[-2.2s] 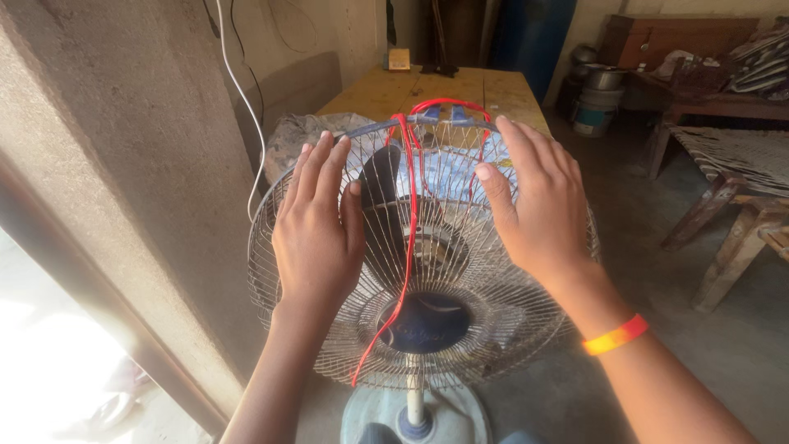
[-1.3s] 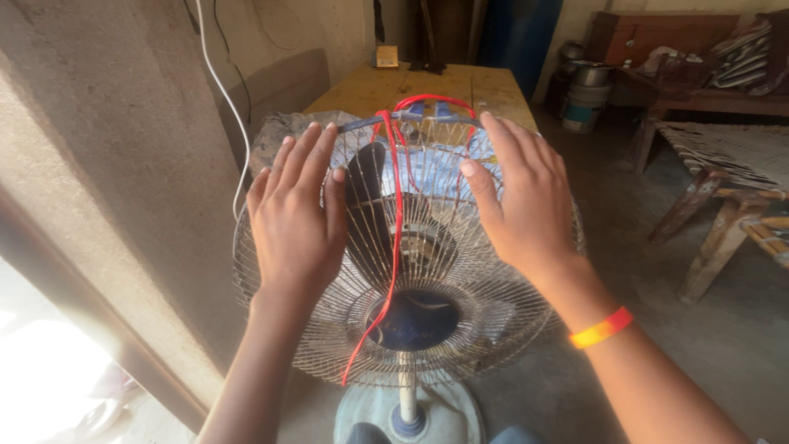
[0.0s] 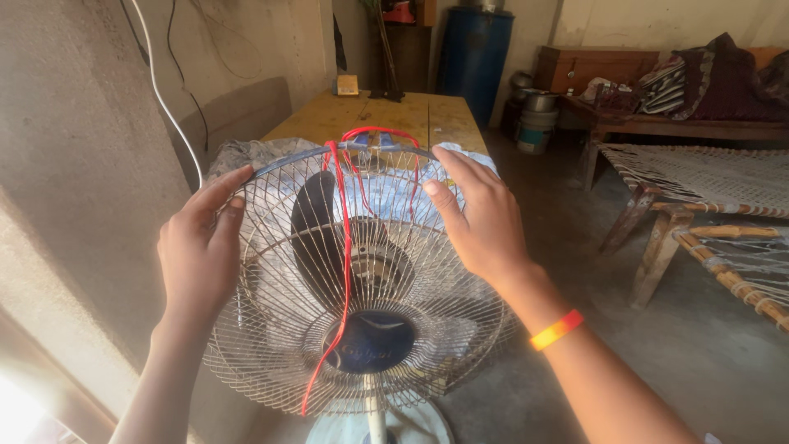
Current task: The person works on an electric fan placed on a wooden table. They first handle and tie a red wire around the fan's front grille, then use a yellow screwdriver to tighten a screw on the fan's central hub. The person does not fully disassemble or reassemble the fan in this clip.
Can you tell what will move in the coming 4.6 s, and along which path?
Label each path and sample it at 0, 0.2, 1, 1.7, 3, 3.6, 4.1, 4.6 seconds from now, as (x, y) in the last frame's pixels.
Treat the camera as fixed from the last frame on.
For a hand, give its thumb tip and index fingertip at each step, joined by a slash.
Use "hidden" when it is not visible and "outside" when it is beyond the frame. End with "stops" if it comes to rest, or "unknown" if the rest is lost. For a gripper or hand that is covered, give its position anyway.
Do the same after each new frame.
left hand: (239, 194)/(246, 168) (257, 186)/(259, 166) (338, 173)/(321, 137) (336, 177)/(315, 140) (204, 217)/(201, 198) (181, 244)/(189, 225) (180, 265)/(186, 256) (182, 276)/(183, 261)
right hand: (427, 183)/(438, 149) (421, 180)/(439, 147) (395, 182)/(408, 136) (402, 183)/(413, 139) (511, 197)/(487, 192) (523, 217)/(509, 207) (538, 251)/(518, 248) (545, 266)/(523, 265)

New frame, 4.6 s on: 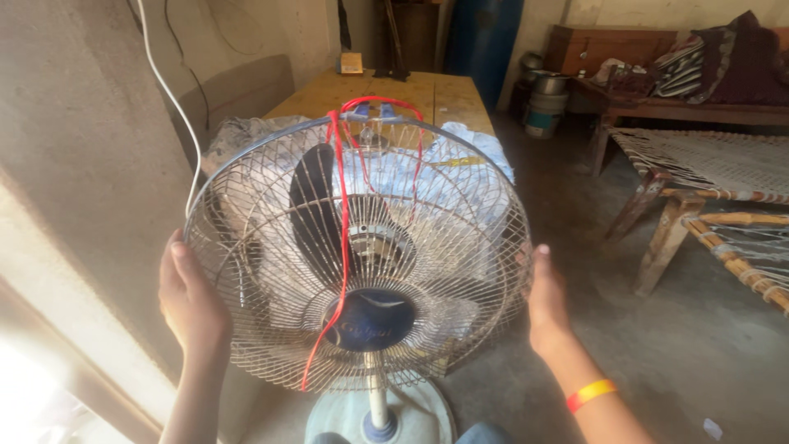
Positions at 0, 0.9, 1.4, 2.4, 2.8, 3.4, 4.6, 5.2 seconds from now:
red electrical wire: (344, 203) (344, 203) (344, 203) (344, 203) (344, 203) (344, 203) (344, 203) (315, 167)
left hand: (177, 247)/(178, 234) (178, 267)/(185, 257) (165, 277)/(173, 273) (193, 252)/(214, 242) (182, 231)/(190, 227) (303, 117)/(292, 116) (312, 109)/(316, 96) (334, 103)/(327, 108)
right hand: (544, 250)/(522, 248) (544, 266)/(526, 265) (527, 241)/(503, 238) (536, 265)/(525, 255) (542, 243)/(524, 236) (494, 168)/(483, 163) (415, 121)/(409, 116) (376, 100)/(364, 100)

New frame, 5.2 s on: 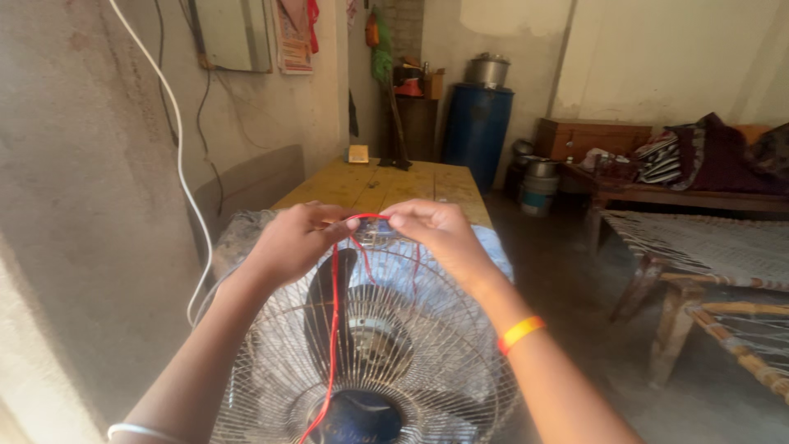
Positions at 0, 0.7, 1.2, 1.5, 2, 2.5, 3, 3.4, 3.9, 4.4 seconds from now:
red electrical wire: (335, 284) (334, 269) (337, 267) (335, 273) (342, 259) (346, 263) (346, 269) (348, 269) (351, 268) (350, 275)
left hand: (356, 224)/(348, 222) (348, 226)/(345, 233) (357, 231)/(344, 234) (356, 232)/(346, 233) (334, 216)/(342, 220) (342, 223)/(348, 220) (351, 216)/(345, 234) (350, 219)/(352, 232) (349, 223)/(353, 231) (362, 236)/(352, 242)
right hand: (394, 223)/(382, 220) (358, 217)/(360, 216) (359, 217)/(360, 221) (359, 219)/(356, 225) (368, 220)/(366, 223) (384, 203)/(383, 212) (397, 220)/(390, 214) (389, 224)/(383, 228) (391, 223)/(393, 242) (382, 211)/(383, 227)

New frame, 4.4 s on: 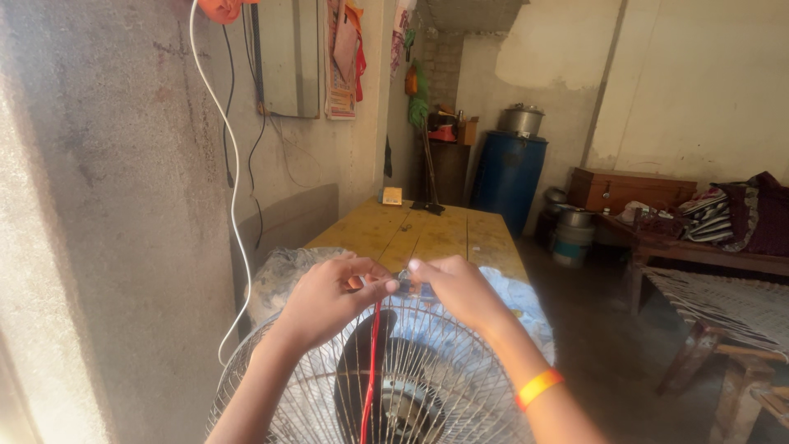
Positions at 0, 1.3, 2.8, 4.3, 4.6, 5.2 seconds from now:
red electrical wire: (376, 323) (372, 357) (380, 334) (288, 361) (315, 280) (241, 408)
left hand: (394, 289)/(381, 293) (390, 269)/(368, 248) (399, 264)/(394, 266) (320, 266)/(323, 275) (300, 273)/(301, 279) (300, 281)/(302, 280)
right hand: (413, 263)/(412, 277) (406, 268)/(392, 272) (412, 272)/(401, 273) (421, 274)/(409, 276) (419, 274)/(409, 281) (309, 282)/(298, 274)

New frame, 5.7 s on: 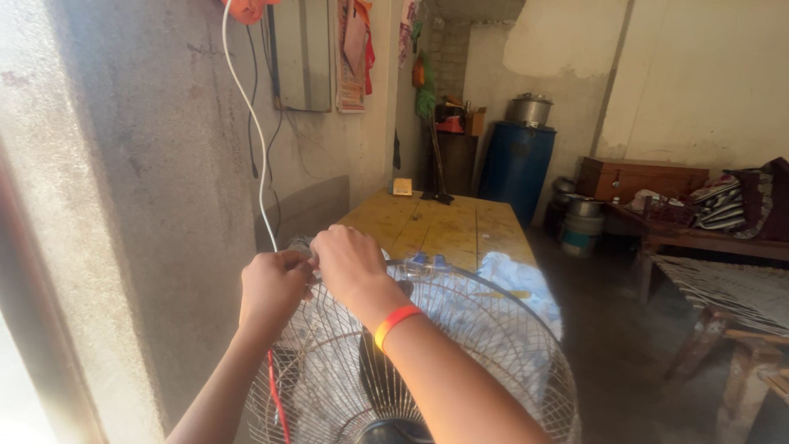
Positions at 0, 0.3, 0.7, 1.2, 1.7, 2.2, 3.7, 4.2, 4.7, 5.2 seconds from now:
red electrical wire: (271, 368) (260, 369) (226, 380) (224, 384) (205, 389) (231, 299) (164, 366) (208, 345) (222, 369) (245, 363)
left hand: (310, 260)/(314, 264) (293, 271)/(299, 271) (261, 284)/(270, 282) (247, 288)/(259, 285) (223, 290)/(227, 287) (223, 293)/(233, 295) (178, 251)/(212, 276) (203, 220)/(224, 228) (251, 239)/(268, 260) (211, 195)/(257, 205)
right hand: (321, 259)/(323, 265) (321, 269)/(316, 270) (284, 287)/(282, 288) (280, 295)/(282, 291) (236, 286)/(236, 285) (263, 287)/(271, 280) (181, 288)/(176, 286) (278, 237)/(263, 248) (298, 206)/(290, 219) (246, 245)/(252, 241)

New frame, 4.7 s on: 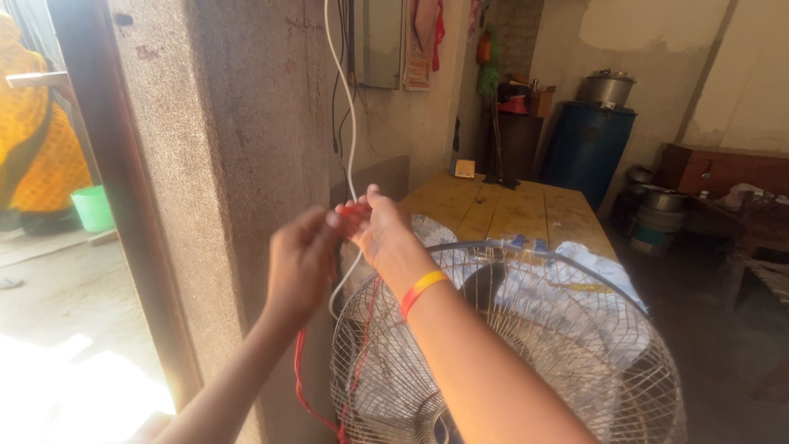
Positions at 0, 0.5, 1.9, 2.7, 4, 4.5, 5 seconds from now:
red electrical wire: (301, 339) (325, 336) (385, 299) (283, 336) (301, 312) (321, 317) (283, 314)
left hand: (336, 216)/(349, 238) (296, 170)/(336, 182) (334, 172)/(386, 209) (363, 206)/(372, 224) (358, 239)/(368, 264) (356, 271)/(357, 296) (319, 270)/(320, 293)
right hand: (370, 185)/(361, 198) (332, 222)/(337, 218) (362, 172)/(361, 209) (413, 162)/(373, 180) (412, 186)/(397, 191) (403, 200)/(387, 212) (396, 208)/(385, 218)

